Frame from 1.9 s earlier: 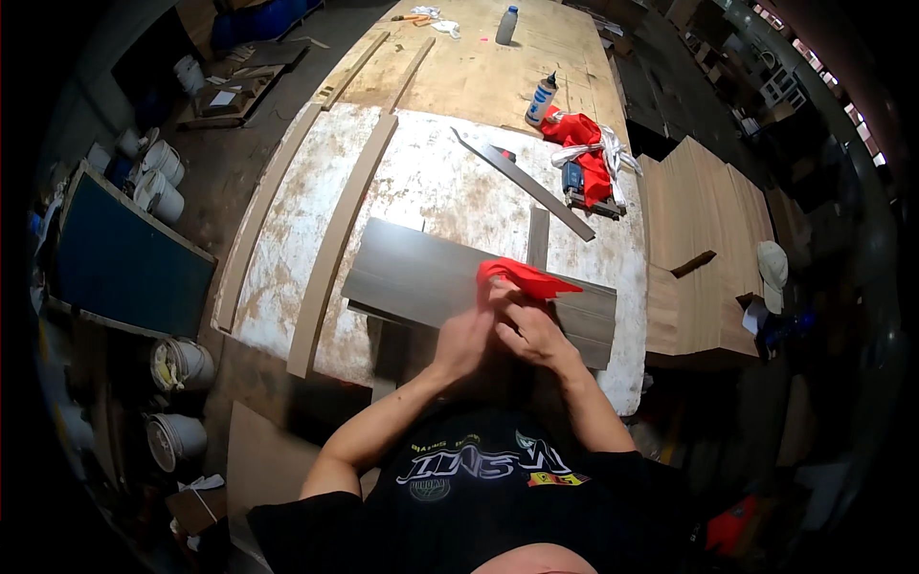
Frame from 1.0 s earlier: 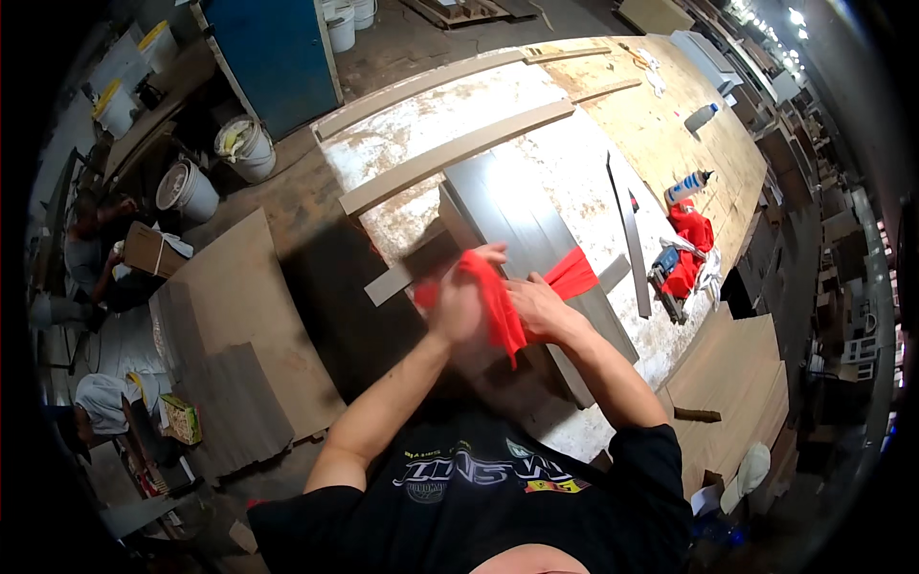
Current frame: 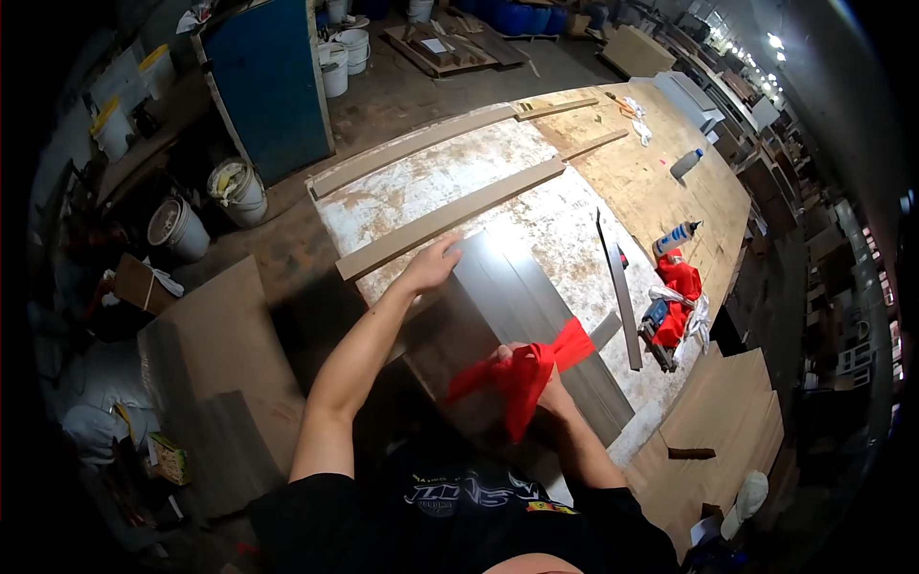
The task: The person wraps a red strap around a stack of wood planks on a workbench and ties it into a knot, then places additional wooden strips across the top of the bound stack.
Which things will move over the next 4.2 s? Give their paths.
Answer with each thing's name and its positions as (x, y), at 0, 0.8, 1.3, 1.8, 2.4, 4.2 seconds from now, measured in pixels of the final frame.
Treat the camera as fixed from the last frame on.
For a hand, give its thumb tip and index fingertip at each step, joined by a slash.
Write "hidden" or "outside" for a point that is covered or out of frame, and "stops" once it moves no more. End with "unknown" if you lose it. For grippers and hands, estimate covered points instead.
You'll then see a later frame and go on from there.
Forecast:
red cloth strap: (528, 370) (501, 367) (528, 356) (528, 356) (544, 357) (488, 363)
stack of grey wood planks: (534, 327) (533, 342) (536, 337) (531, 346) (528, 335) (528, 335)
left hand: (460, 250)/(460, 238) (497, 227)/(490, 228) (465, 211)/(468, 230) (473, 219)/(476, 241) (551, 343)/(533, 327) (518, 383)/(515, 386)
right hand: (504, 357)/(497, 362) (485, 343)/(483, 350) (635, 391)/(648, 377) (630, 415)/(603, 398) (471, 400)/(462, 409) (514, 333)/(501, 323)

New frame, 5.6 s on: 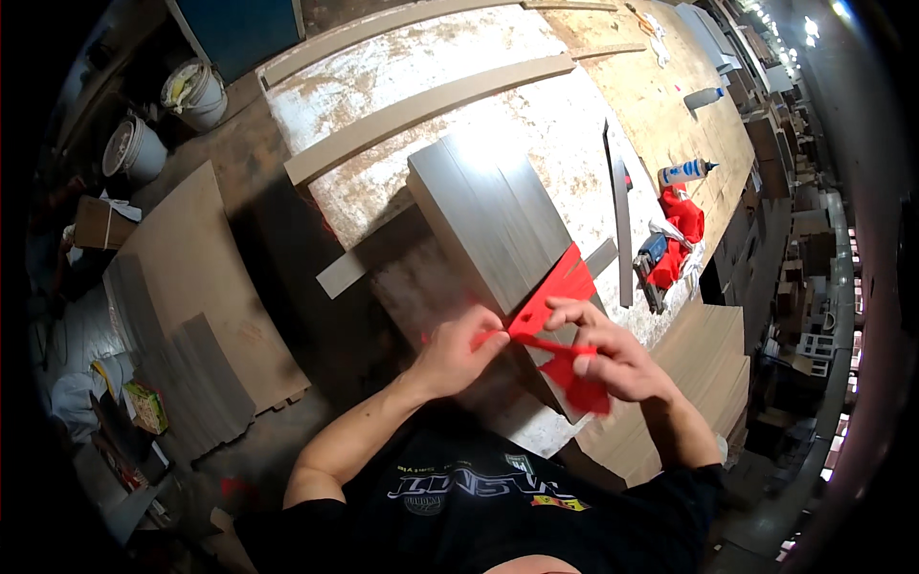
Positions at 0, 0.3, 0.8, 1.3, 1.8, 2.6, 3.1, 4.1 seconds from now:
red cloth strap: (546, 316) (546, 313) (555, 314) (545, 315) (565, 276) (565, 318) (567, 302) (566, 318)
left hand: (508, 336)/(497, 330) (490, 331)/(462, 332) (481, 327)/(472, 320) (475, 307)/(478, 329) (472, 326)/(489, 339) (473, 361)/(473, 365) (454, 325)/(451, 352) (501, 364)/(495, 354)
right hand: (570, 373)/(557, 370) (593, 303)/(584, 327) (605, 294)/(607, 307) (578, 290)/(586, 296) (532, 323)/(529, 332) (566, 345)/(581, 358) (574, 296)/(580, 333) (592, 301)/(594, 334)

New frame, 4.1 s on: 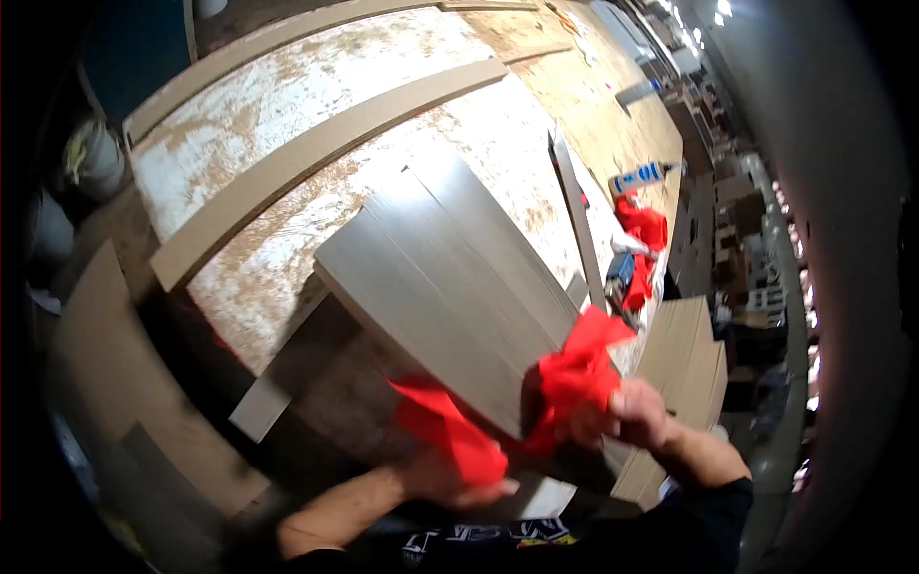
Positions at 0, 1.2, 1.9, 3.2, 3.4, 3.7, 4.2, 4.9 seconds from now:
red cloth strap: (560, 395) (512, 402) (438, 455) (504, 389) (501, 392) (502, 413) (524, 410) (521, 420)
left hand: (497, 474)/(487, 465) (494, 404)/(485, 400) (521, 486)/(521, 433) (515, 453)/(501, 442) (520, 454)/(511, 445) (513, 456)/(513, 449) (503, 439)/(507, 425) (519, 456)/(513, 451)
right hand: (624, 397)/(625, 429) (538, 429)/(527, 421) (503, 436)/(481, 418) (516, 428)/(515, 410) (519, 434)/(516, 412) (522, 432)/(514, 416) (524, 445)/(533, 422) (532, 429)/(531, 423)

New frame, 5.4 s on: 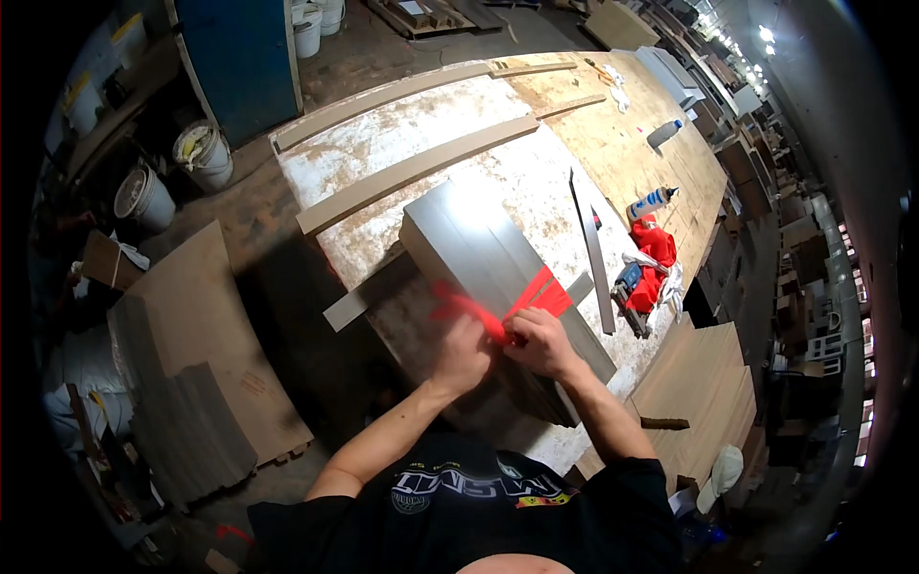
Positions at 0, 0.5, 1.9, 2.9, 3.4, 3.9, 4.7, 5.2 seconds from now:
red cloth strap: (505, 319) (512, 313) (499, 320) (525, 312) (526, 313) (525, 314) (521, 336) (517, 344)
left hand: (486, 340)/(493, 324) (481, 335)/(485, 323) (490, 320)/(497, 318) (485, 327)/(486, 326) (492, 325)/(491, 323) (489, 333)/(481, 326) (477, 350)/(462, 343) (472, 350)/(481, 337)
right hand: (510, 341)/(511, 330) (511, 327)/(508, 321) (509, 332)/(511, 330) (506, 336)/(505, 333) (507, 335)/(507, 334) (508, 337)/(503, 333) (514, 359)/(516, 354) (515, 369)/(516, 355)

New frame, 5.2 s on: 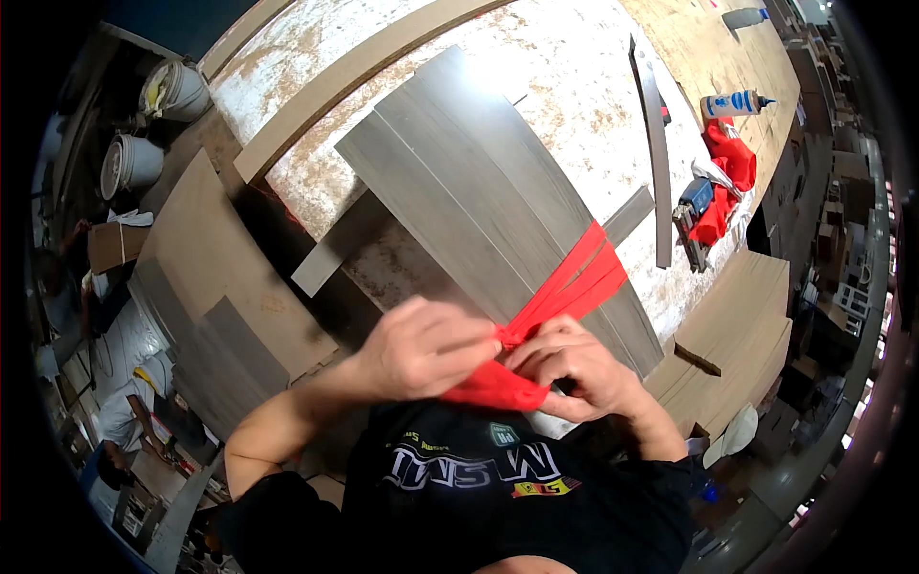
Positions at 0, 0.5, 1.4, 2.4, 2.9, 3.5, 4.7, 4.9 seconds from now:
red cloth strap: (546, 309) (545, 305) (558, 294) (551, 322) (566, 315) stops
stack of grey wood planks: (503, 230) (503, 230) (503, 230) (503, 230) (503, 230) (515, 242) (490, 236) (494, 248)
left hand: (473, 357)/(484, 347) (467, 347)/(479, 336) (488, 369)/(480, 354) (465, 370)/(435, 358) (335, 106)/(354, 76) (422, 29)/(446, 61) (390, 72)/(408, 101) (394, 59)/(417, 97)
right hand: (531, 391)/(534, 379) (534, 376)/(532, 366) (539, 377)/(528, 368) (559, 393)/(549, 388) (681, 363)/(683, 343) (648, 362)/(642, 335) (615, 349)/(588, 318) (630, 358)/(599, 325)

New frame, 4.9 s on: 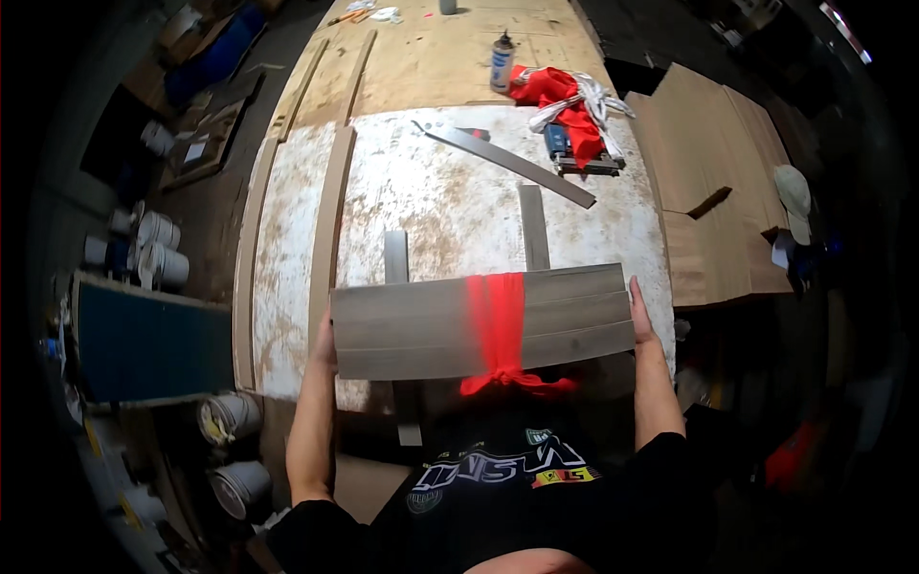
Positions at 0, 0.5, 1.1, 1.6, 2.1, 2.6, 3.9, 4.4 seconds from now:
red cloth strap: (500, 330) (500, 330) (501, 354) stops
grey wooden strip: hidden hidden hidden hidden hidden hidden (411, 522) (509, 418)
left hand: (330, 298)/(362, 301) (325, 289)/(359, 290) (491, 339)/(503, 322) (503, 316)/(495, 318) (495, 487)/(494, 484) (490, 502)/(488, 502) (442, 525)/(447, 517) (529, 491)/(519, 479)
right hand: (630, 278)/(593, 286) (635, 278)/(601, 284) (605, 343)/(608, 331) (619, 431)/(618, 423) (554, 453)/(543, 441) (506, 455)/(502, 442) (463, 533)/(444, 514) (572, 456)/(560, 422)

